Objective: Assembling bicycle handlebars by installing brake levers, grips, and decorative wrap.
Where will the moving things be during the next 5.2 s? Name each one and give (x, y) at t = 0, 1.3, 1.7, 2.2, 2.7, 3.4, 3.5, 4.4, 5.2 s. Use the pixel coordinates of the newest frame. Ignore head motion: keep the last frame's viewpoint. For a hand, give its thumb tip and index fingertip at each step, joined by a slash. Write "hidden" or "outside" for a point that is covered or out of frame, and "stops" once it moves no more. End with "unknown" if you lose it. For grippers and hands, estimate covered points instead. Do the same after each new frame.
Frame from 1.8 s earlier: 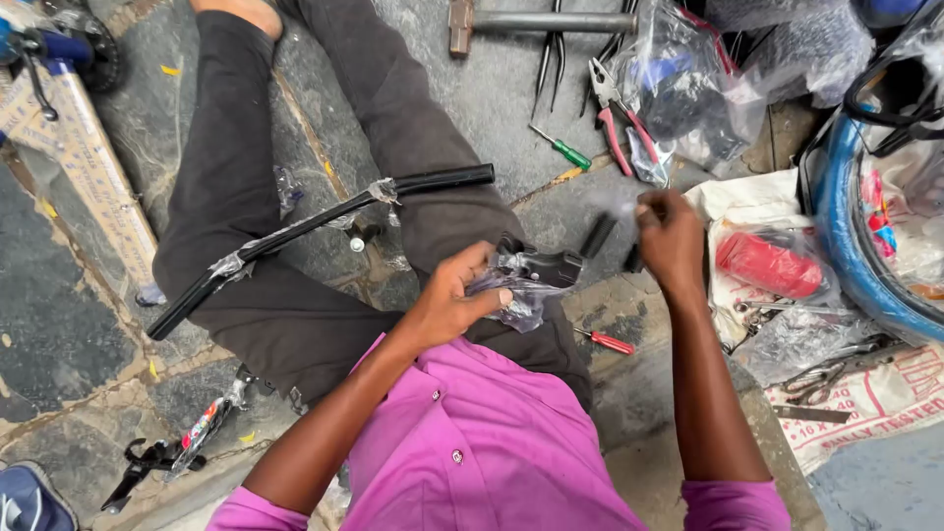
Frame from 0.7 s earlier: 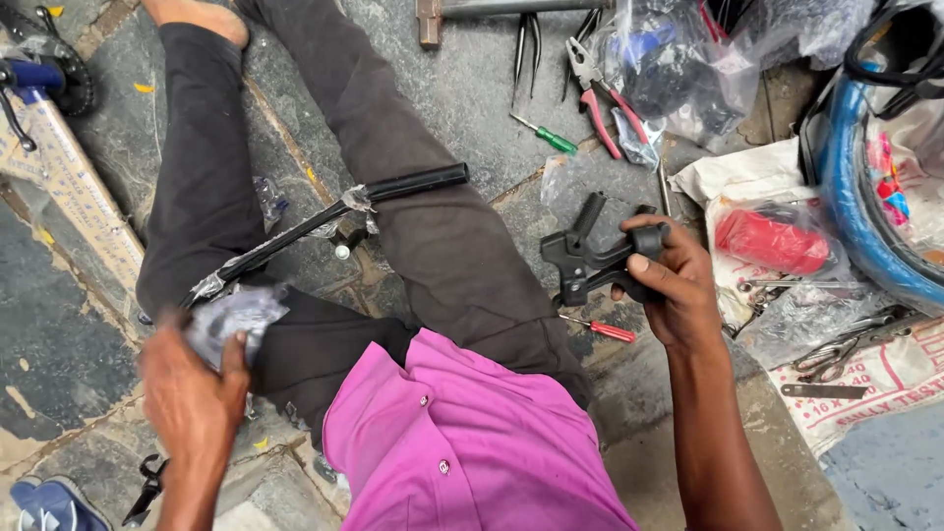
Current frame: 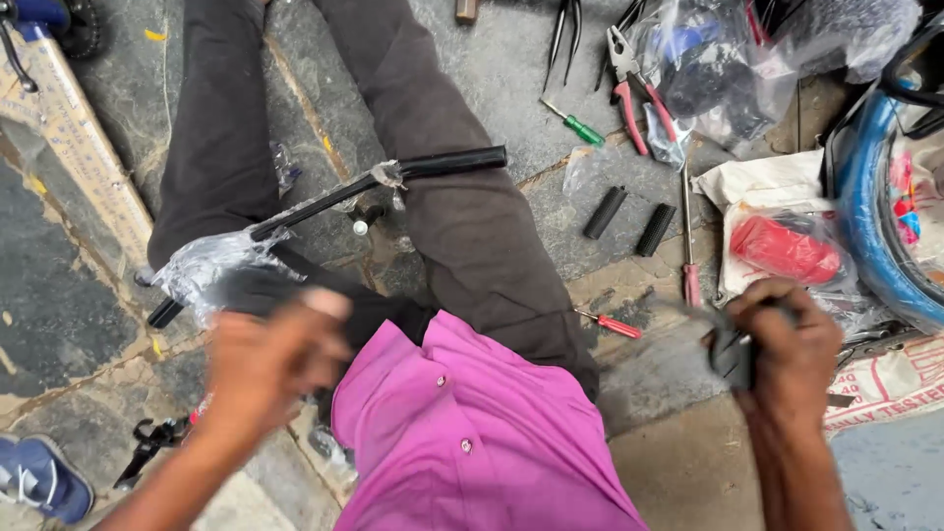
black brake lever: (730, 347) (450, 227) (401, 219) (410, 204) (410, 201) (437, 222) (432, 225) (437, 228) (454, 216)
black brake lever: (745, 354) (506, 190) (506, 190) (506, 190) (506, 190) (506, 190) (506, 190) (506, 190) (591, 176)
small red-handled screwdriver: (611, 323) (611, 323) (611, 323) (605, 248) (511, 302) (499, 290) (517, 303) (510, 299) (610, 215)
left hand: (326, 313)/(324, 342) (455, 275)/(437, 224) (411, 250)/(397, 236) (388, 238)/(387, 226) (389, 243)/(400, 215) (397, 237)/(405, 227) (400, 241)/(405, 224) (411, 238)/(416, 230) (444, 235)/(431, 218)
right hand: (743, 313)/(743, 304) (514, 227)/(521, 204) (580, 222)/(589, 219) (615, 272)/(613, 246) (509, 325)/(505, 282) (521, 325)/(510, 286) (514, 322)/(509, 287) (511, 318)/(502, 291) (594, 194)/(591, 190)

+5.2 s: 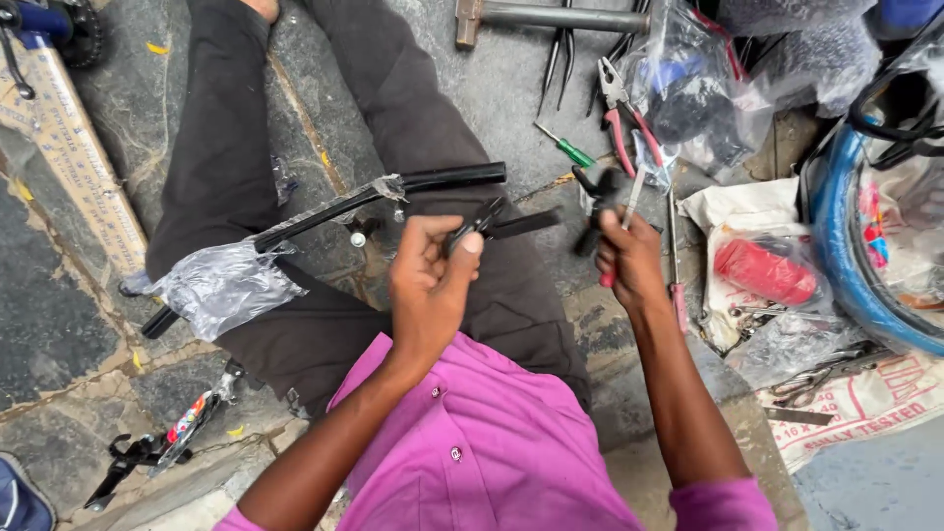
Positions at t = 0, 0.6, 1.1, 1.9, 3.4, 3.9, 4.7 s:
black brake lever: (484, 226) (558, 204) stops
black brake lever: (602, 199) (660, 230) (583, 177) (575, 232) (565, 272) (544, 271) (190, 424)
small red-handled screwdriver: (619, 236) (651, 288) (660, 330) (601, 345) (579, 321) (572, 309) (632, 301)
left hand: (474, 242)/(461, 226) (631, 247)/(620, 219) (541, 201)/(563, 182) (541, 257)/(531, 235) (539, 301)/(516, 273) (524, 302)/(503, 279) (206, 453)/(229, 448)
right hand: (604, 216)/(600, 212) (631, 263)/(656, 238) (653, 343)/(658, 294) (610, 334)/(581, 310) (578, 337)/(560, 331) (569, 332)/(560, 328) (304, 341)/(321, 285)

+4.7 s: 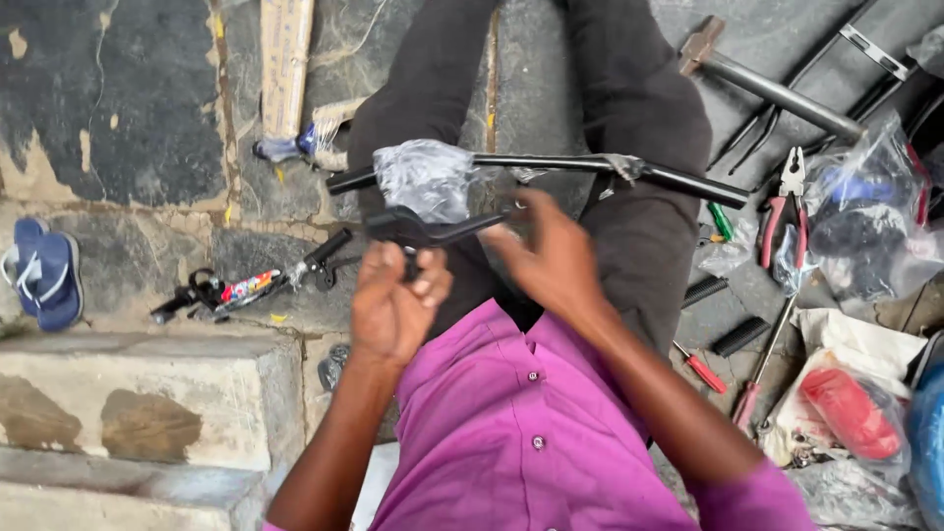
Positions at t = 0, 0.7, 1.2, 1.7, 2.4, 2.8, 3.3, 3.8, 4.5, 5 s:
black bicycle handlebar: (538, 162) (538, 162) (538, 162) (579, 171) (557, 191) (592, 203) (592, 203) (582, 209) (571, 208) (559, 205)
black brake lever: (406, 229) (575, 235) (888, 278) (779, 236) (885, 174) (936, 144) (868, 145) (904, 198) (876, 206) (846, 207)
red-handled pliers: (788, 207) (788, 207) (788, 207) (788, 207) (788, 207) (813, 207) (848, 207) (921, 272) (777, 313) outside
left hand: (384, 263)/(396, 272) (539, 225)/(575, 244) (791, 268)/(792, 214) (798, 278)/(814, 254) (615, 217)/(590, 202) (762, 164)/(756, 169) (747, 131)/(738, 119) (836, 205)/(840, 187) (846, 219)/(851, 201) (825, 221)/(833, 204)
right hand: (488, 228)/(518, 194) (582, 258)/(571, 221) (847, 254)/(746, 257) (789, 201)/(779, 205) (818, 155)/(802, 147) (858, 200)/(872, 181) (853, 226)/(868, 231) (936, 298)/(943, 297) (752, 350)/(802, 308) (881, 354)/(941, 363)

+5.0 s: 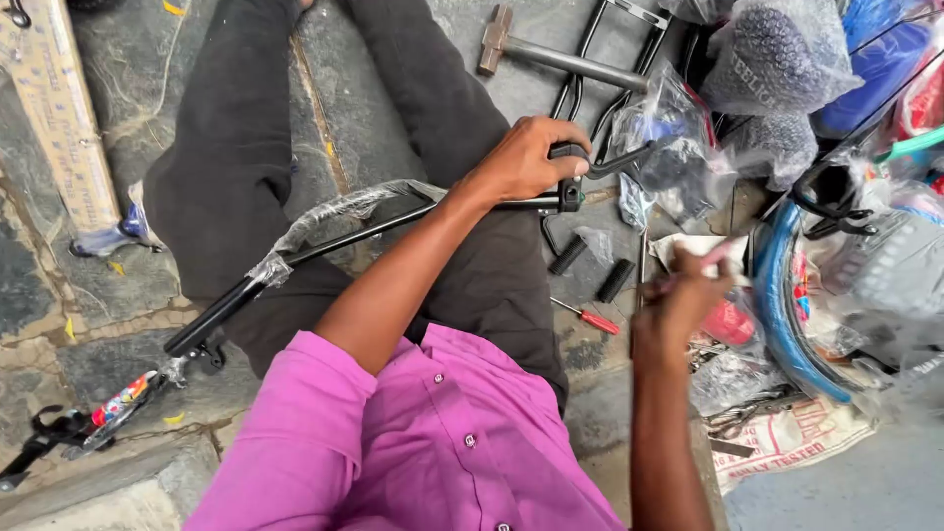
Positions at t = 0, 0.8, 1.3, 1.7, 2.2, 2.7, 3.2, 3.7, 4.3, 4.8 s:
black bicycle handlebar: (361, 233) (377, 230) (361, 228) (362, 225) (338, 230) (293, 254) (311, 325) (344, 269) (328, 316) (385, 231)
black brake lever: (571, 165) (588, 192) (575, 172) (559, 175) (559, 175) (525, 231) (525, 323) (521, 259) (525, 336) (507, 230)
red-handled pliers: (715, 258) (609, 285) (627, 275) (701, 293) (551, 319) hidden hidden hidden hidden hidden
left hand: (585, 170)/(586, 153) (594, 195)/(599, 176) (573, 177)/(582, 85) (529, 185)/(515, 118) (354, 212)/(339, 209) (297, 188)/(300, 206) (322, 194)/(324, 219) (338, 210)/(346, 240) (339, 197)/(342, 229) (371, 205)/(377, 231)
right hand: (663, 258)/(705, 247) (661, 273)/(669, 271) (588, 289)/(601, 281) (679, 277)/(686, 269) (551, 342)/(559, 325) (527, 271)/(523, 150) (540, 358)/(499, 281) (531, 277)/(535, 167) (566, 400)/(509, 369) (527, 256)/(504, 158)

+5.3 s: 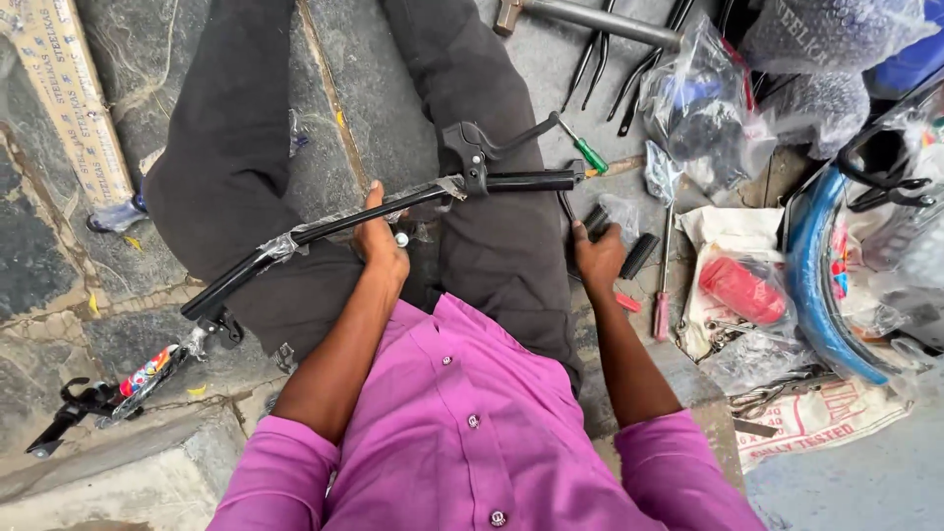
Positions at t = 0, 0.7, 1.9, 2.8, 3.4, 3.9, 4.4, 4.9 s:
black bicycle handlebar: (372, 214) (371, 222) (362, 223) (370, 232) (374, 211) (379, 210) (361, 219) (351, 218)
red-handled pliers: hidden hidden hidden hidden hidden hidden (594, 275) (756, 252)
black ribbed rubber grip: (594, 223) (608, 244) (605, 189) (608, 180) (575, 185) stops
left hand: (375, 186)/(381, 186) (509, 255)/(505, 232) (470, 198)/(462, 170) (483, 196)/(473, 169) (469, 186)/(456, 157) (460, 205)/(442, 176) (454, 199)/(440, 170) (442, 206)/(428, 190)
right hand: (578, 224)/(607, 238) (615, 255)/(610, 249) (632, 184)/(629, 183) (594, 175)/(612, 166) (670, 251)/(675, 253) (557, 308)/(566, 302) (572, 311)/(576, 294) (715, 296)/(748, 257)

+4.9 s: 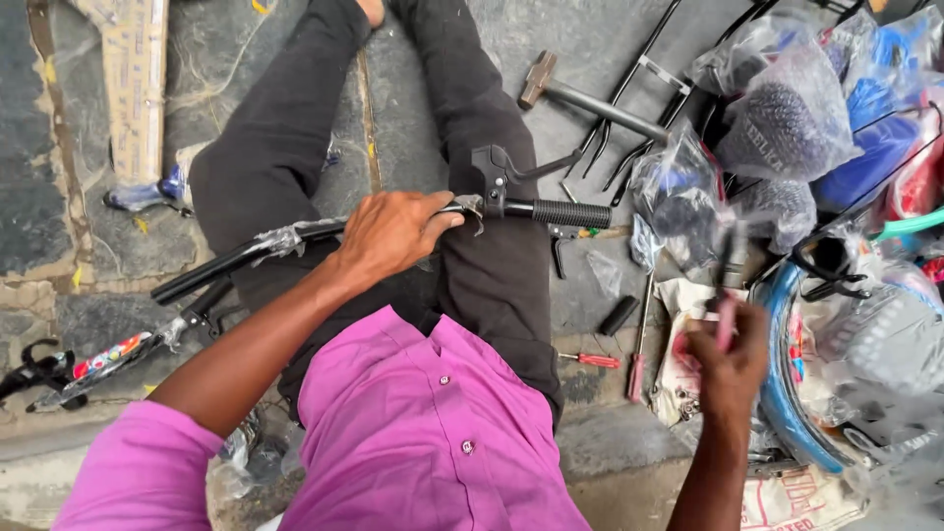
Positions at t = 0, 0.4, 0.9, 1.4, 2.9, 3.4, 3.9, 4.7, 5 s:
black bicycle handlebar: (369, 221) (368, 213) (399, 208) (389, 209) hidden (365, 77) (391, 109) (328, 97) (291, 100)
black brake lever: (559, 237) (559, 237) (559, 237) (559, 237) (792, 286) (858, 389) (477, 80) (423, 14) (367, 99)
black brake lever: (494, 167) (494, 167) (494, 167) (494, 167) hidden (453, 159) (451, 197) hidden hidden
red-handled pliers: (726, 295) (753, 311) (607, 301) (617, 290) hidden hidden hidden hidden hidden
black ribbed rubber grip: (572, 214) (572, 214) (572, 214) (572, 214) hidden (429, 219) hidden hidden hidden
left hand: (458, 218)/(445, 204) (464, 208)/(457, 182) (481, 210)/(472, 181) (476, 210)/(462, 187) unknown
right hand: (691, 331)/(718, 301) (682, 300)/(686, 305) (672, 311)/(670, 317) (577, 302)/(593, 299) (798, 312)/(799, 287) (875, 416)/(860, 360) (480, 135)/(485, 52) (402, 5)/outside (380, 111)/(394, 43)

